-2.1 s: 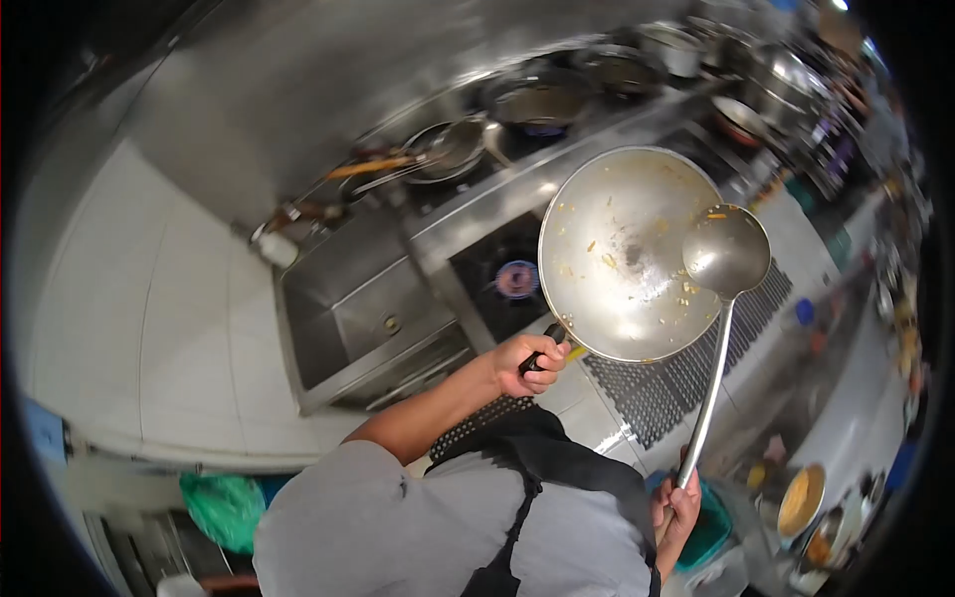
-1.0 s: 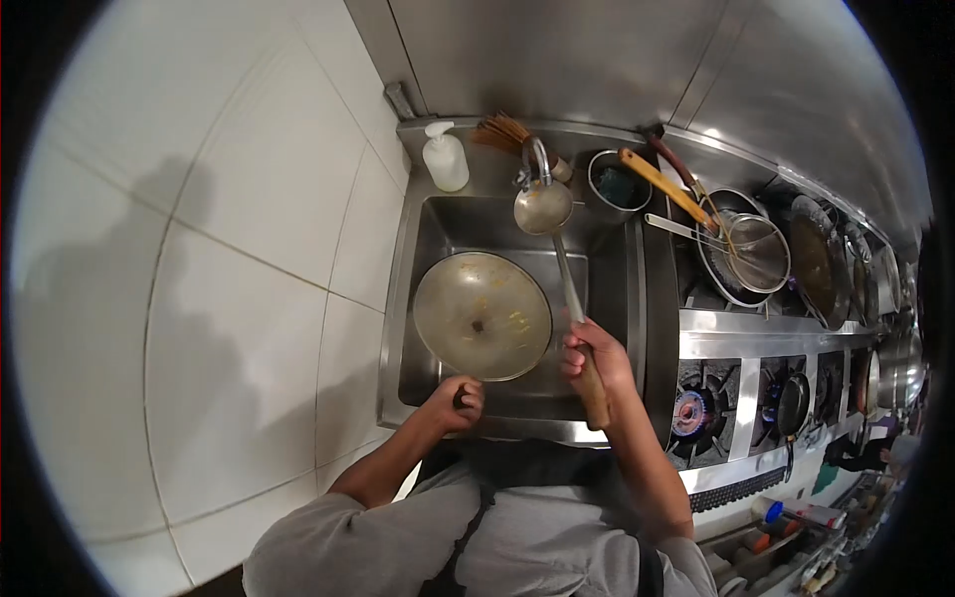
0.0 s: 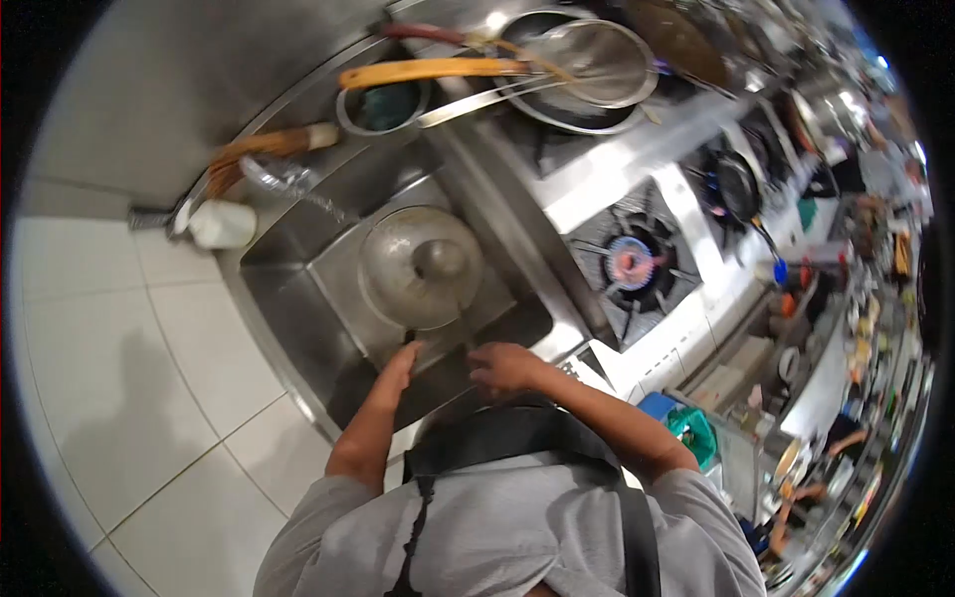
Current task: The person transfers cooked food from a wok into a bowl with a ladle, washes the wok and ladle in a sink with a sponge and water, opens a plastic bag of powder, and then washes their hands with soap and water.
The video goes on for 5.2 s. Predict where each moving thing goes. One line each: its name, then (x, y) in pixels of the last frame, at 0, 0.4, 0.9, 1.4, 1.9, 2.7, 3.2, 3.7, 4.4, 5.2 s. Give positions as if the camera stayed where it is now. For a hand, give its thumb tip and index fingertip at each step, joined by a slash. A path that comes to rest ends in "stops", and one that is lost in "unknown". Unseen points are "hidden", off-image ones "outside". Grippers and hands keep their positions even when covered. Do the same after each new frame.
steel ladle with wooden grip: (455, 303) (420, 297) (420, 297) (420, 297) (420, 297) (420, 297) (420, 297) (420, 297) (431, 301) (395, 315)
green and pale blue sponge: (384, 104) (384, 104) (384, 104) (384, 104) (384, 104) (384, 104) (384, 104) (384, 104) (381, 104) (402, 225)
left hand: (422, 340)/(419, 343) (448, 332)/(455, 326) (650, 500)/(644, 493) (672, 510)/(664, 501) (719, 439)/(711, 433) (601, 465)/(586, 463) (575, 433)/(570, 426) (324, 208)/(332, 200) (408, 367)/(395, 369) (403, 411)/(399, 401)
right hand: (476, 377)/(475, 355) (584, 443)/(575, 436) (585, 521)/(585, 523) (535, 503)/(533, 500) (640, 497)/(636, 494) (654, 448)/(651, 448) (657, 432)/(650, 429) (536, 268)/(520, 259) (383, 106)/(384, 91) (397, 230)/(404, 209)

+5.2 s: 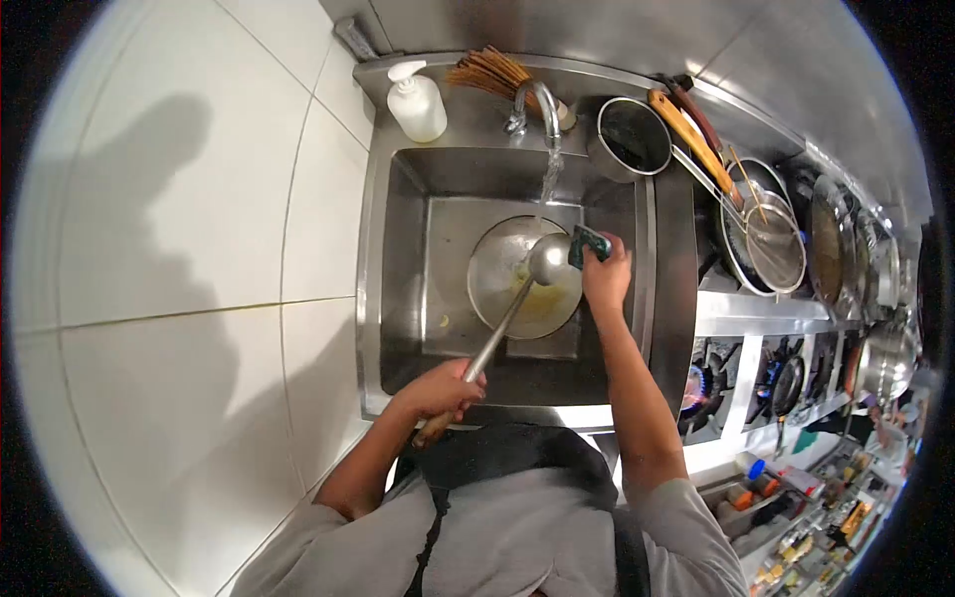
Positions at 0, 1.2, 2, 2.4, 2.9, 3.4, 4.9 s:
steel wok with black handle: (525, 278) (525, 278) (525, 278) (525, 278) (525, 278) (525, 278) (520, 256)
steel ladle with wooden grip: (515, 306) (544, 312) (555, 293) (525, 261) (491, 290) (441, 261) (450, 253)
green and pale blue sponge: (588, 245) (600, 207) (626, 196) (530, 291) (556, 234) (592, 206) (540, 265)
left hand: (484, 394)/(482, 382) (486, 416)/(488, 402) (489, 418)/(488, 406) (478, 373)/(473, 358) (432, 380)/(427, 362) (443, 318)/(441, 322) (514, 287)/(510, 292)
right hand: (584, 246)/(598, 234) (618, 214)/(619, 207) (617, 210)/(615, 197) (534, 272)/(520, 274) (556, 248)/(569, 223) (588, 202)/(591, 191) (545, 266)/(546, 253)

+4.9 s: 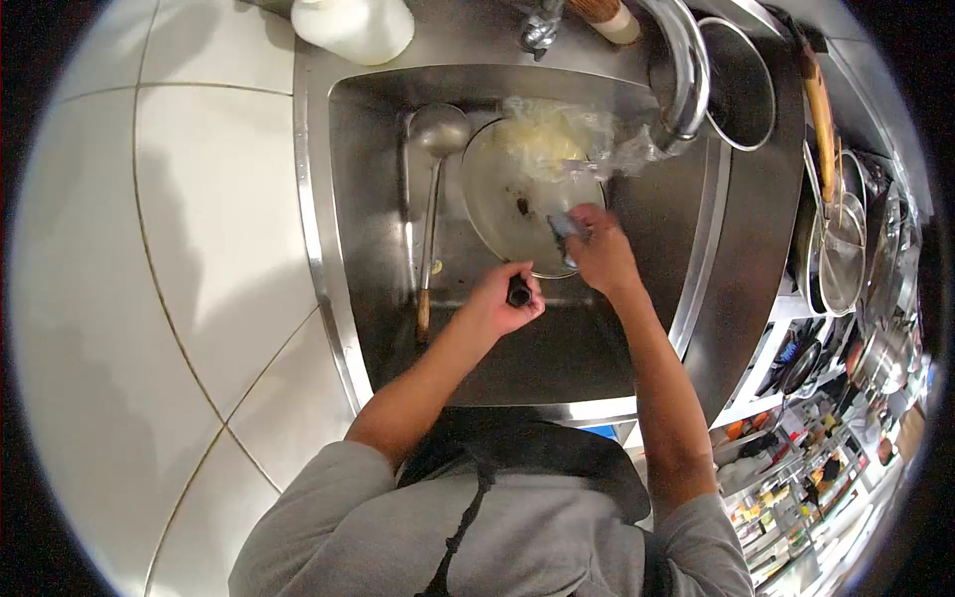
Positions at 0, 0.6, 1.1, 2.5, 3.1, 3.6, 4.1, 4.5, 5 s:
steel wok with black handle: (531, 197) (552, 251) (546, 231) (521, 230) (535, 232) (550, 201) (562, 183) (568, 170) (538, 139)
green and pale blue sponge: (564, 234) (548, 181) (516, 180) (448, 277) (475, 233) (522, 271) (558, 248) (529, 205) (665, 188)
left hand: (528, 262)/(523, 271) (527, 366)/(512, 366) (525, 348)/(509, 350) (520, 363)/(513, 363) (527, 359)/(521, 358) (533, 307)/(522, 310) (546, 224)/(536, 228) (559, 218)/(552, 223) (575, 137)/(583, 145)
right hand: (573, 240)/(574, 217) (544, 205)/(560, 180) (517, 201)/(520, 178) (469, 277)/(451, 254) (504, 237)/(488, 213) (536, 251)/(529, 233) (576, 217)/(550, 213) (579, 218)/(564, 215) (653, 198)/(688, 189)

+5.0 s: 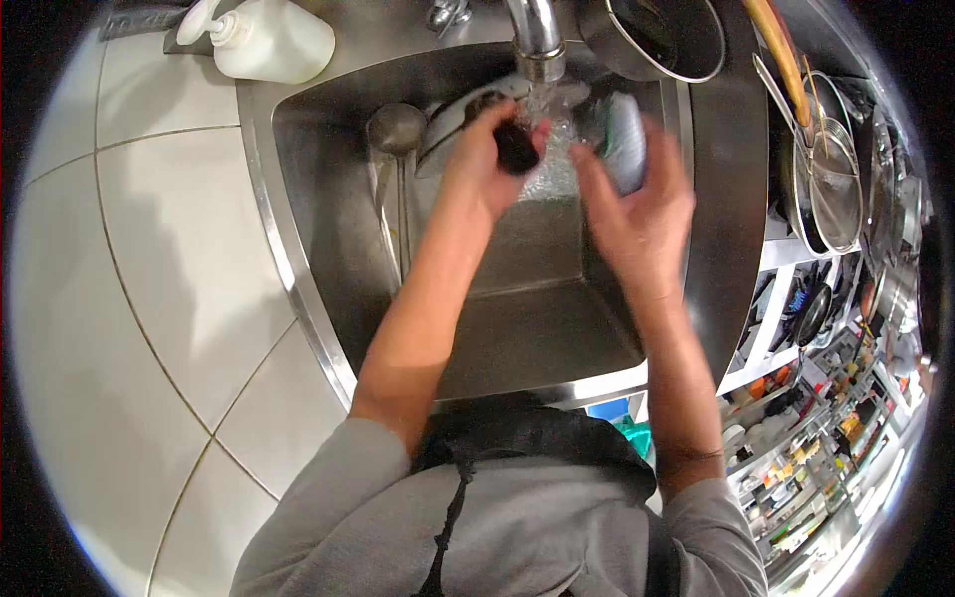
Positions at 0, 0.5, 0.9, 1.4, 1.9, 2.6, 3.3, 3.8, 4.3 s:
steel wok with black handle: (485, 119) (495, 118) (469, 161) (460, 165) (503, 219) (520, 188) (448, 246) (481, 310) (538, 385)
green and pale blue sponge: (621, 142) (659, 31) (659, 31) (659, 31) (659, 31) (659, 31) (659, 31) (659, 31) hidden
left hand: (508, 107)/(518, 114) (531, 141)/(535, 146) (436, 222)/(400, 194) (444, 240)/(439, 235) (506, 351)/(488, 363) (524, 336)/(505, 353) (435, 360)/(428, 373) (428, 440)/(418, 425) (561, 481)/(553, 429)
right hand: (584, 148)/(627, 132) (543, 54)/(567, 19) (496, 165)/(503, 157) (519, 72)/(487, 66) (495, 116)/(468, 113) (463, 146)/(464, 117) (569, 346)/(577, 328) (632, 478)/(636, 460) (608, 456)/(606, 455)

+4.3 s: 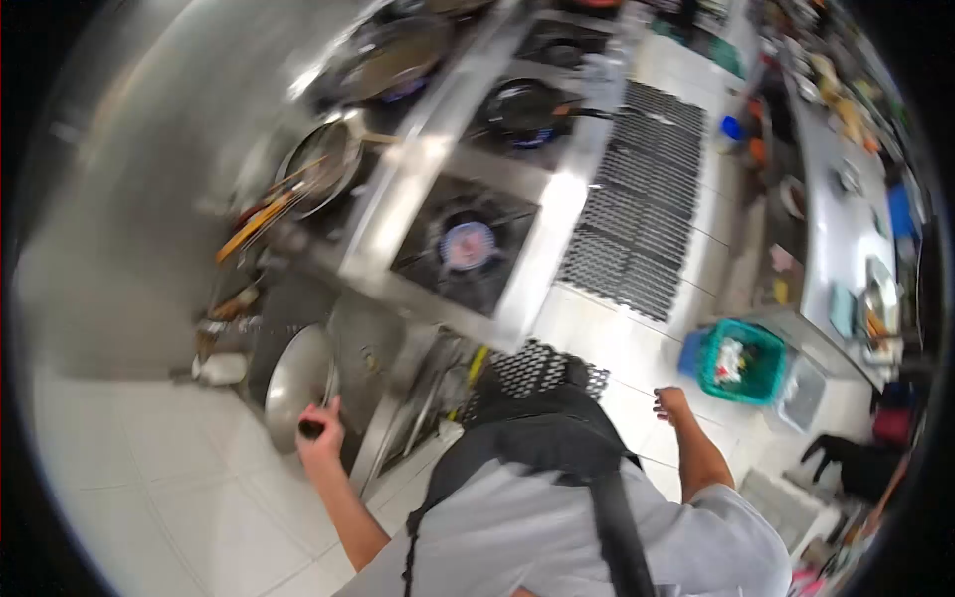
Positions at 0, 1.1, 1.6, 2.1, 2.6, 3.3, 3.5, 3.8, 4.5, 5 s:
steel wok with black handle: (301, 385) (459, 225) (460, 238) stops
left hand: (304, 407)/(334, 401) (496, 287)/(493, 292) (486, 380)/(496, 383) (465, 522)/(468, 523) (437, 496)/(440, 494) (442, 461)/(447, 460) (450, 472)/(455, 471) (491, 489)/(491, 488) (463, 446)/(459, 456) (452, 449)/(454, 450)
right hand: (653, 395)/(652, 396) (701, 428)/(699, 431) (684, 388)/(680, 385) (645, 358)/(645, 364) (602, 358)/(604, 357) (627, 390)/(633, 389) (606, 376)/(612, 374) (645, 374)/(651, 373) (678, 399)/(688, 397) (669, 389)/(675, 385)

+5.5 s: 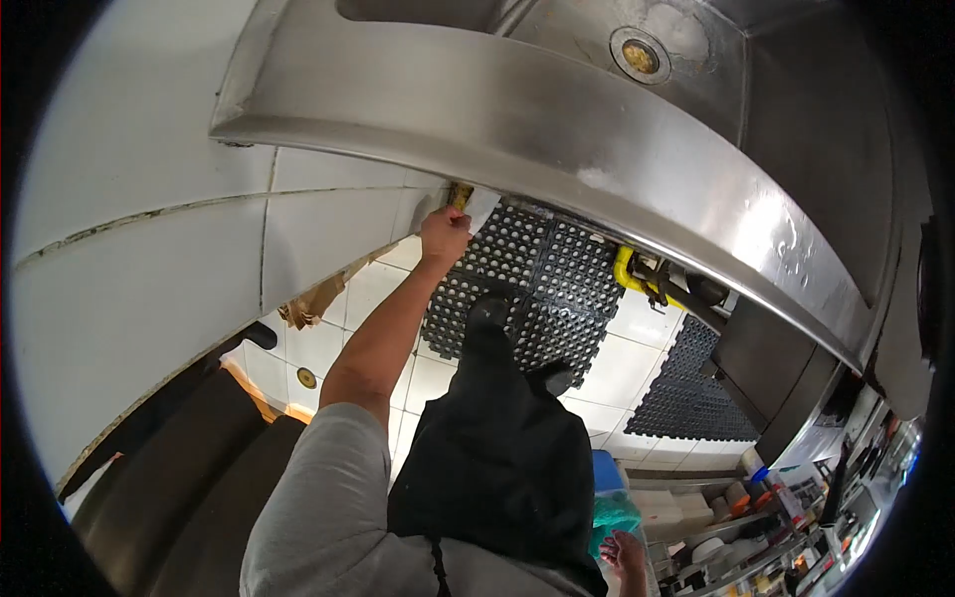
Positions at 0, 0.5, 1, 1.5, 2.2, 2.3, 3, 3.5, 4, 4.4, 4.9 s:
clear plastic bag of white powder: (479, 207) (491, 260) outside hidden hidden hidden hidden hidden hidden hidden (805, 571)
left hand: (469, 220)/(467, 221) (467, 308)/(468, 310) unknown
right hand: (619, 533)/(615, 532) (616, 477)/(617, 466) (704, 428)/(627, 402) unknown

